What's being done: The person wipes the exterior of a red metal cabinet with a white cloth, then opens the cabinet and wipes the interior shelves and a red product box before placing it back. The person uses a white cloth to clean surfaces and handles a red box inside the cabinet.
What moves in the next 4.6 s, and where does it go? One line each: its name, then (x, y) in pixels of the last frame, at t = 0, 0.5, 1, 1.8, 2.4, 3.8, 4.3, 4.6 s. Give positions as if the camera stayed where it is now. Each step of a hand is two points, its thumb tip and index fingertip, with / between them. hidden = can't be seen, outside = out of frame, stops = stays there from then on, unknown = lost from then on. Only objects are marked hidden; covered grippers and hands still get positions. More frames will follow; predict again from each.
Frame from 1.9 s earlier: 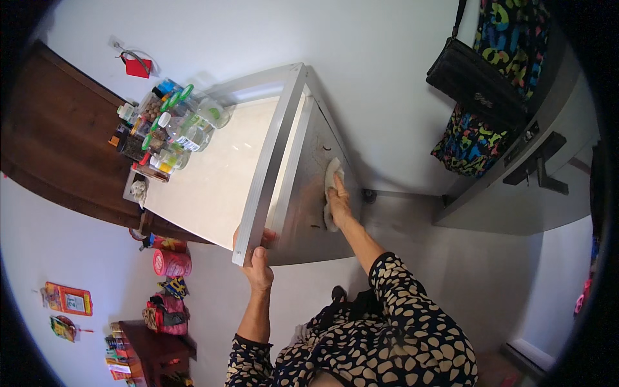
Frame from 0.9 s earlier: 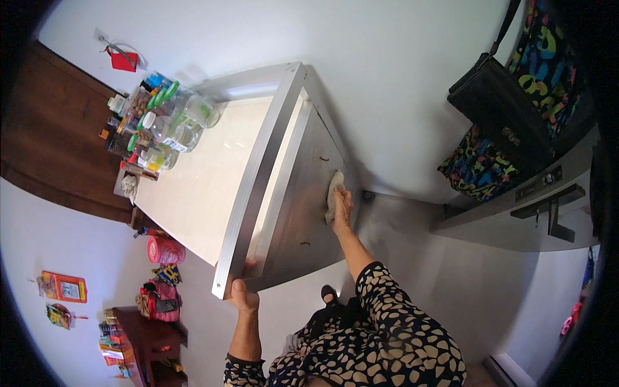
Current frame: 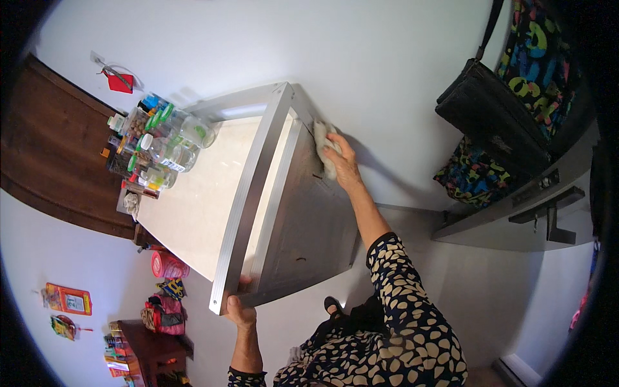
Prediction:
white cleaning cloth: (325, 147) (326, 196) (281, 232) (241, 297) (301, 277) (300, 266) (324, 199) (314, 225)
left hand: (231, 298)/(239, 277) (228, 297)/(237, 276) (233, 291)/(228, 261) (212, 325)/(215, 263) (274, 318)/(237, 290) (301, 289)/(273, 286) (301, 283)/(279, 285) (302, 281)/(280, 282)
right hand: (324, 149)/(326, 136) (324, 197)/(327, 188) (282, 257)/(280, 240) (249, 316)/(242, 308) (298, 295)/(301, 283) (307, 274)/(302, 270) (322, 209)/(325, 191) (315, 237)/(317, 221)

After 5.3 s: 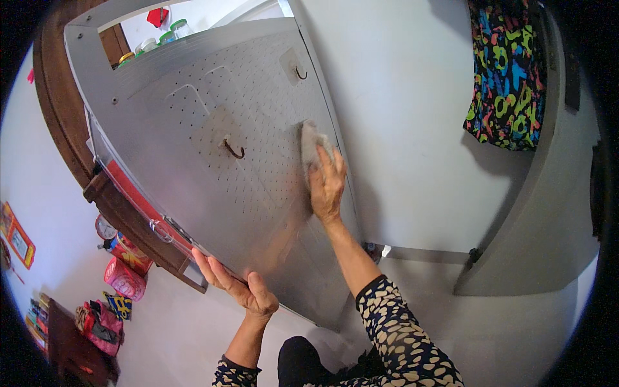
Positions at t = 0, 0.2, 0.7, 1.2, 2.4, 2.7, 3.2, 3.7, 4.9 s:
white cleaning cloth: (313, 150) (329, 142) (291, 194) (310, 173) (278, 204) (296, 130) (268, 191) (209, 195) (310, 213)
left hand: (250, 274)/(205, 258) (245, 275)/(201, 260) (246, 269)/(201, 256) (247, 274)/(195, 260) (255, 272)/(204, 258) (254, 274)/(206, 260) (255, 275)/(211, 255) (262, 273)/(221, 254) (273, 298)/(211, 260)
right hand: (312, 168)/(319, 147) (328, 146)/(334, 130) (291, 228)/(296, 197) (309, 194)/(314, 169) (284, 231)/(282, 201) (296, 151)/(301, 124) (276, 224)/(275, 192) (225, 239)/(218, 193) (303, 237)/(315, 213)

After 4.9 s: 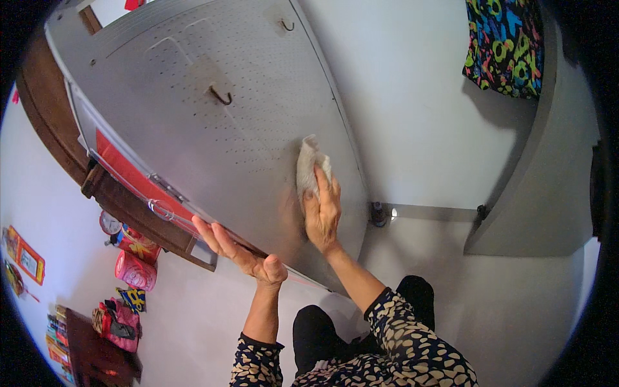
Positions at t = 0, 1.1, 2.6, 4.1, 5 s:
white cleaning cloth: (311, 168) (332, 138) (354, 173) (339, 196) (298, 212)
left hand: (278, 260)/(208, 225) (271, 256)/(223, 252) (256, 274)/(210, 285) (277, 252)/(237, 256) (305, 250)/(272, 240)
right hand: (306, 195)/(318, 168) (330, 152)/(337, 134) (348, 184)/(356, 170) (335, 209)/(342, 194) (306, 236)/(304, 211)

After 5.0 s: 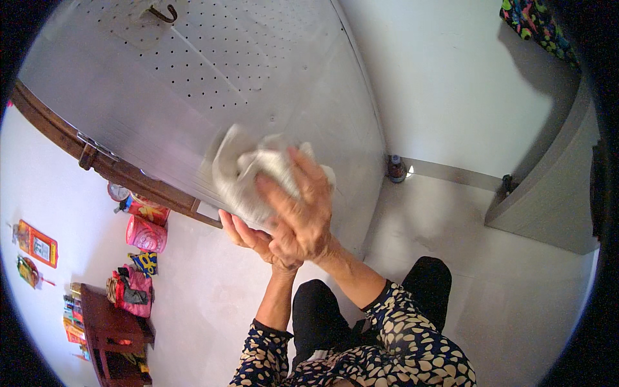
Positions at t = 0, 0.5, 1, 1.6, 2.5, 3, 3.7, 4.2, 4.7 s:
white cleaning cloth: (259, 176) (307, 159) (343, 179) (336, 184) (374, 192) (355, 213) (292, 182) (287, 213) (243, 166)
left hand: (282, 230)/(233, 216) (281, 229)/(230, 211) (286, 244)/(240, 234) (279, 235)/(226, 219) (252, 271)/(232, 248) (279, 229)/(224, 222) (321, 248)/(255, 206) (318, 250)/(257, 204) (270, 248)/(224, 210)
right hand: (273, 215)/(269, 174) (306, 196)/(313, 167) (340, 198)/(346, 180) (334, 201)/(340, 183) (377, 189)/(383, 181) (354, 213)/(362, 205) (292, 215)/(286, 185) (289, 239)/(285, 220) (252, 189)/(237, 190)

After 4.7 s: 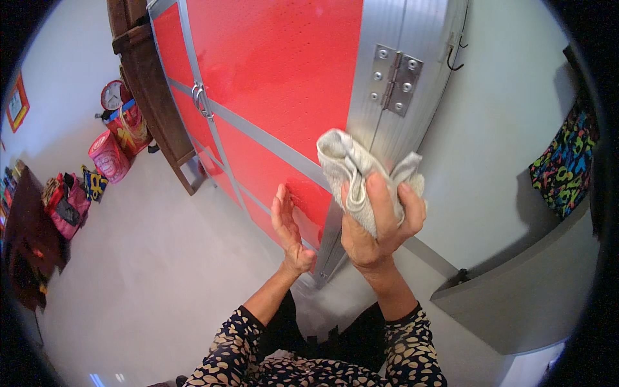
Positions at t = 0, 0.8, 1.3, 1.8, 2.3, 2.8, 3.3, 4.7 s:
white cleaning cloth: (363, 181) (329, 253) (307, 275) (263, 231) (317, 156) (309, 153) (308, 61) (267, 35)
left hand: (318, 257)/(274, 196) (324, 278)/(321, 253) (307, 283)/(305, 259) (255, 211)/(277, 193) (363, 191)/(321, 123) (336, 189)/(350, 137) (366, 101)/(362, 22) (292, 27)/outside
right hand: (352, 202)/(350, 198) (341, 274)/(343, 250) (326, 262)/(314, 243) (319, 278)/(329, 249) (352, 197)/(409, 180) (366, 214)/(411, 181) (376, 210)/(410, 184) (375, 211)/(429, 191)

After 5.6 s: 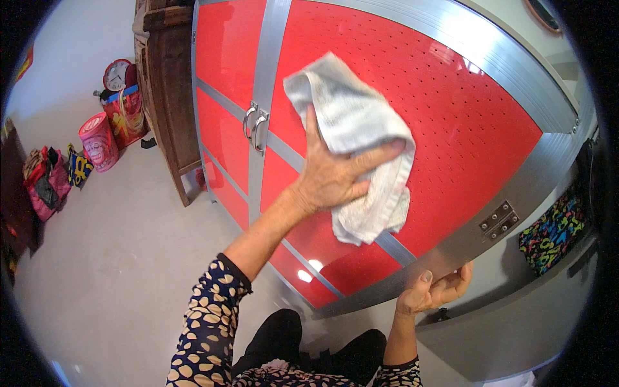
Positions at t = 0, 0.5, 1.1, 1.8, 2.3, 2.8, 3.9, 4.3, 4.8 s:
white cleaning cloth: (358, 143) (312, 96) (324, 170) (336, 185) (314, 180) (318, 207) (260, 186) (297, 235) (318, 254)
left hand: (384, 186)/(402, 147) (342, 115)/(321, 59) (346, 189)/(345, 153) (357, 202)/(350, 167) (342, 193)/(319, 154) (342, 219)/(319, 190) (267, 168)/(259, 159) (309, 235)/(292, 223) (338, 265)/(317, 242)
right hand: (428, 276)/(468, 264) (425, 272)/(467, 262) (426, 274)/(469, 262) (423, 272)/(469, 259) (425, 272)/(472, 260) (421, 271)/(469, 258) (436, 277)/(480, 261) (432, 274)/(475, 255) (438, 271)/(481, 254)

